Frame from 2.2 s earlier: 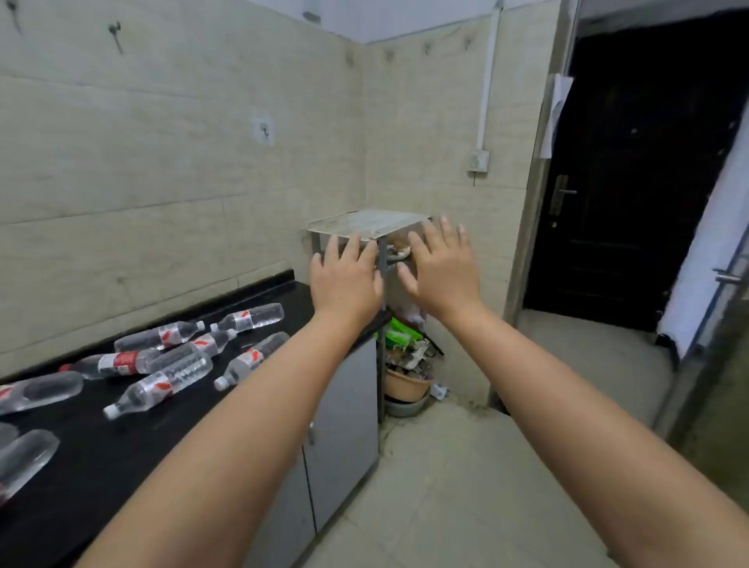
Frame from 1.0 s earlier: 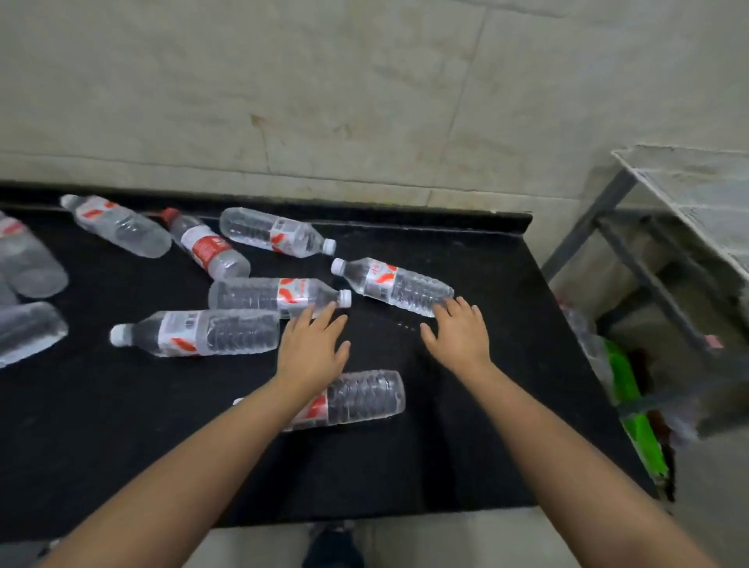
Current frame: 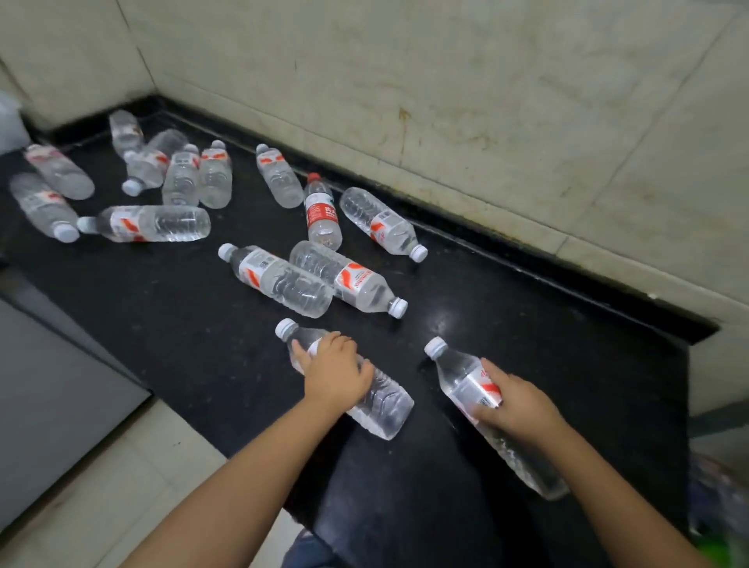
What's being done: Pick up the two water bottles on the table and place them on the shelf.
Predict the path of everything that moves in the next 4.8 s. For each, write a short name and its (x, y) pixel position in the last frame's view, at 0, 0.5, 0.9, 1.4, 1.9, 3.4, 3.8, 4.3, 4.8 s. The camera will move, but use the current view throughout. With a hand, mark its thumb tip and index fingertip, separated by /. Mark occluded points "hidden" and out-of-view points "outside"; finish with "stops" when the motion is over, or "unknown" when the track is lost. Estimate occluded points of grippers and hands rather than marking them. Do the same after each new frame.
clear white-capped water bottle: (349, 381) (360, 372) (334, 422) (388, 428) hidden outside outside outside outside
clear white-capped water bottle: (496, 416) (509, 400) (508, 432) outside hidden outside outside outside outside
left hand: (363, 353)/(355, 351) (384, 352)/(326, 322) (359, 438)/(364, 363) (420, 440)/(451, 368) unknown
right hand: (463, 402)/(476, 354) (463, 395)/(473, 337) (459, 415)/(485, 356) (515, 522)/(609, 472) unknown

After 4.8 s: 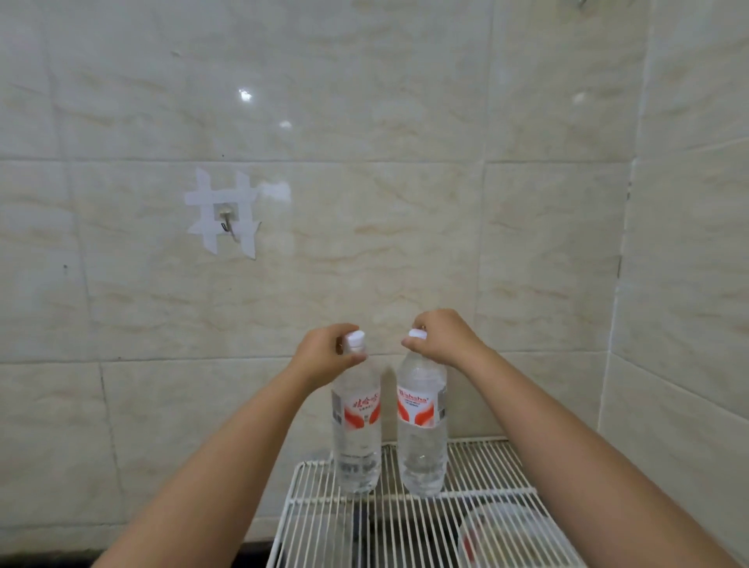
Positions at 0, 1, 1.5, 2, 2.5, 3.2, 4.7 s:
clear white-capped water bottle: (356, 416) (352, 418) (356, 417) (374, 409) (377, 408) (376, 410) hidden
left hand: (365, 353)/(351, 326) (364, 353)/(348, 320) (371, 350)/(357, 335) (384, 345)/(370, 344) (388, 343)/(371, 342) (372, 343)/(368, 317) outside
right hand: (401, 340)/(417, 344) (387, 344)/(422, 350) (399, 352)/(400, 335) (408, 348)/(402, 335) (411, 343)/(409, 318) (407, 353)/(415, 315) outside

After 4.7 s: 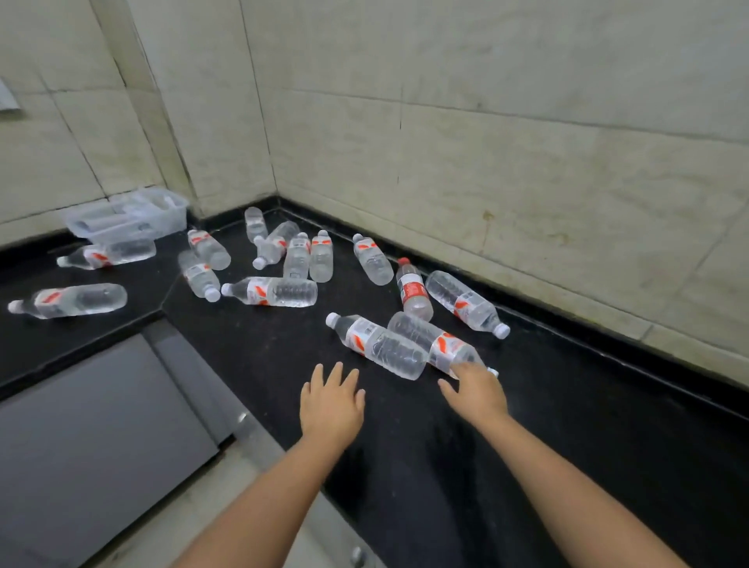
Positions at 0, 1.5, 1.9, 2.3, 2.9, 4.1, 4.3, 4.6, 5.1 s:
clear white-capped water bottle: (378, 345) (359, 344) (351, 350) (355, 354) (394, 332) outside outside outside outside
clear white-capped water bottle: (440, 347) (428, 381) (431, 386) (421, 384) (459, 381) hidden hidden hidden hidden
left hand: (360, 382)/(353, 358) (379, 339)/(374, 306) (368, 354)/(381, 320) (376, 357)/(385, 322) (419, 329)/(425, 293) outside unknown
right hand: (440, 377)/(450, 370) (411, 360)/(429, 348) (407, 376)/(423, 340) (403, 375)/(422, 337) (446, 360)/(495, 330) unknown

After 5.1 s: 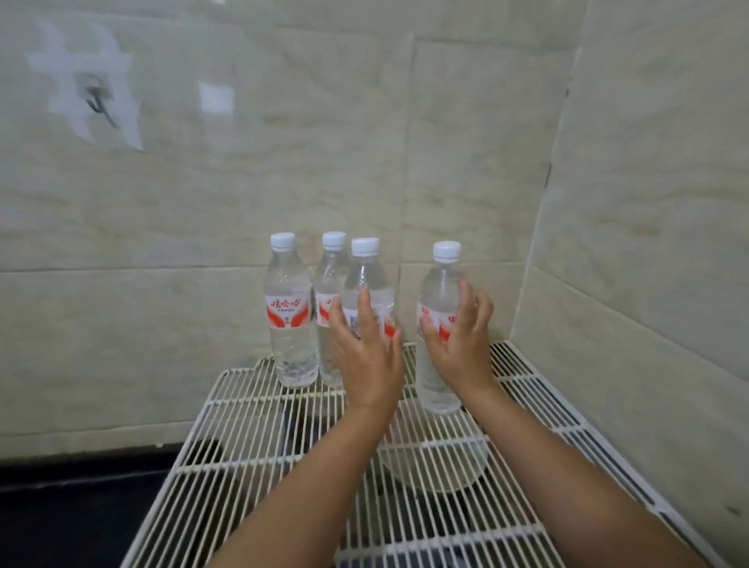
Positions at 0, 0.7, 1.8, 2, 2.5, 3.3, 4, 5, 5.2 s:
clear white-capped water bottle: (369, 328) (387, 348) (387, 308) (397, 308) (392, 309) (390, 306) (386, 308) (376, 325) hidden
clear white-capped water bottle: (441, 329) (452, 336) (432, 308) (446, 306) (440, 308) (431, 305) (426, 306) (426, 324) hidden
left hand: (401, 338)/(366, 290) (405, 259)/(380, 227) (393, 247)/(379, 233) (394, 249)/(403, 226) (400, 246)/(398, 223) (394, 244)/(399, 222) (390, 247)/(393, 221) outside outside
right hand: (423, 313)/(452, 277) (429, 265)/(434, 234) (418, 240)/(429, 239) (444, 243)/(427, 229) (427, 243)/(426, 222) (420, 240)/(415, 220) (413, 242)/(412, 219) outside/(39, 290) outside

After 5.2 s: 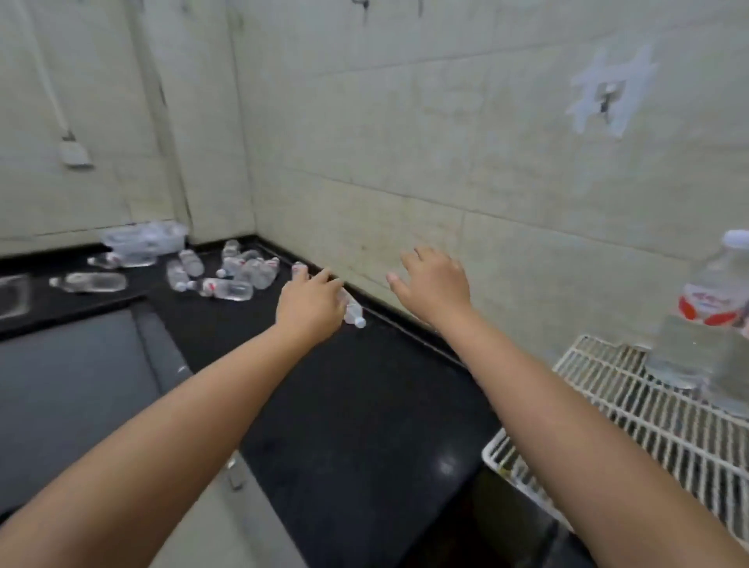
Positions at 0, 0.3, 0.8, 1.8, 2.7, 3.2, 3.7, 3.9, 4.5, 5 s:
red-capped water bottle with red label: (313, 297) (313, 297) (313, 297) (312, 297) (260, 321) (250, 340) (247, 335) (246, 334) (243, 327) (252, 324)
clear white-capped water bottle: (349, 309) (349, 309) (349, 309) (344, 305) (290, 353) (279, 363) (272, 377) (275, 378) (278, 376) (270, 365)
left hand: (350, 291)/(340, 290) (188, 338)/(192, 315) (169, 341)/(177, 330) (320, 295)/(322, 285) (243, 325)/(280, 312) (254, 340)/(266, 318) (247, 334)/(262, 317) (248, 325)/(253, 318) (250, 327)/(265, 307) (256, 322)/(274, 302)
right hand: (390, 272)/(403, 254) (227, 325)/(248, 310) (223, 336)/(242, 325) (331, 305)/(349, 294) (292, 348)/(287, 339) (273, 346)/(306, 340) (261, 363)/(290, 347) (267, 356)/(294, 344) (267, 357)/(294, 340) (269, 340)/(299, 326)

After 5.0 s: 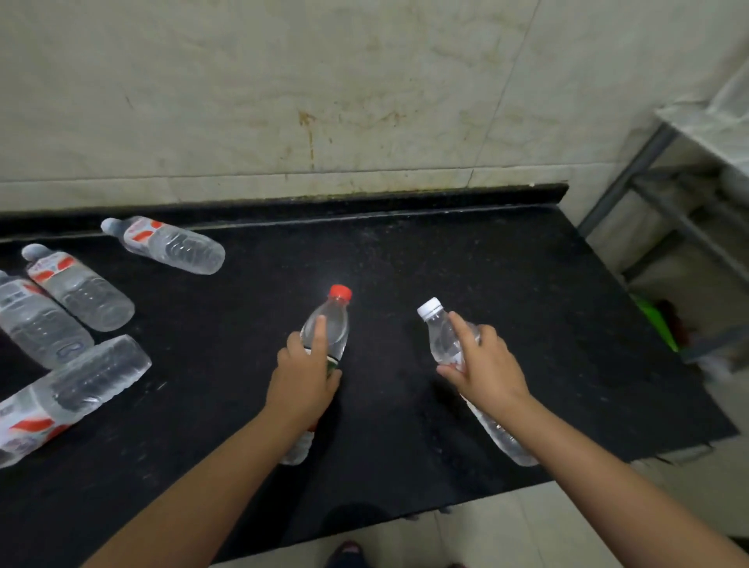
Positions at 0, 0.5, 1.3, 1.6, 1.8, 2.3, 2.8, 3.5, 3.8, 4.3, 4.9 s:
red-capped water bottle with red label: (316, 372) (690, 254) outside outside outside outside outside stops
clear white-capped water bottle: (477, 382) outside outside outside outside outside outside outside outside outside outside
left hand: (338, 364)/(318, 310) (733, 265)/(697, 183) outside outside outside outside outside outside outside outside outside
right hand: (435, 361)/(451, 304) outside outside outside outside outside outside outside outside outside outside

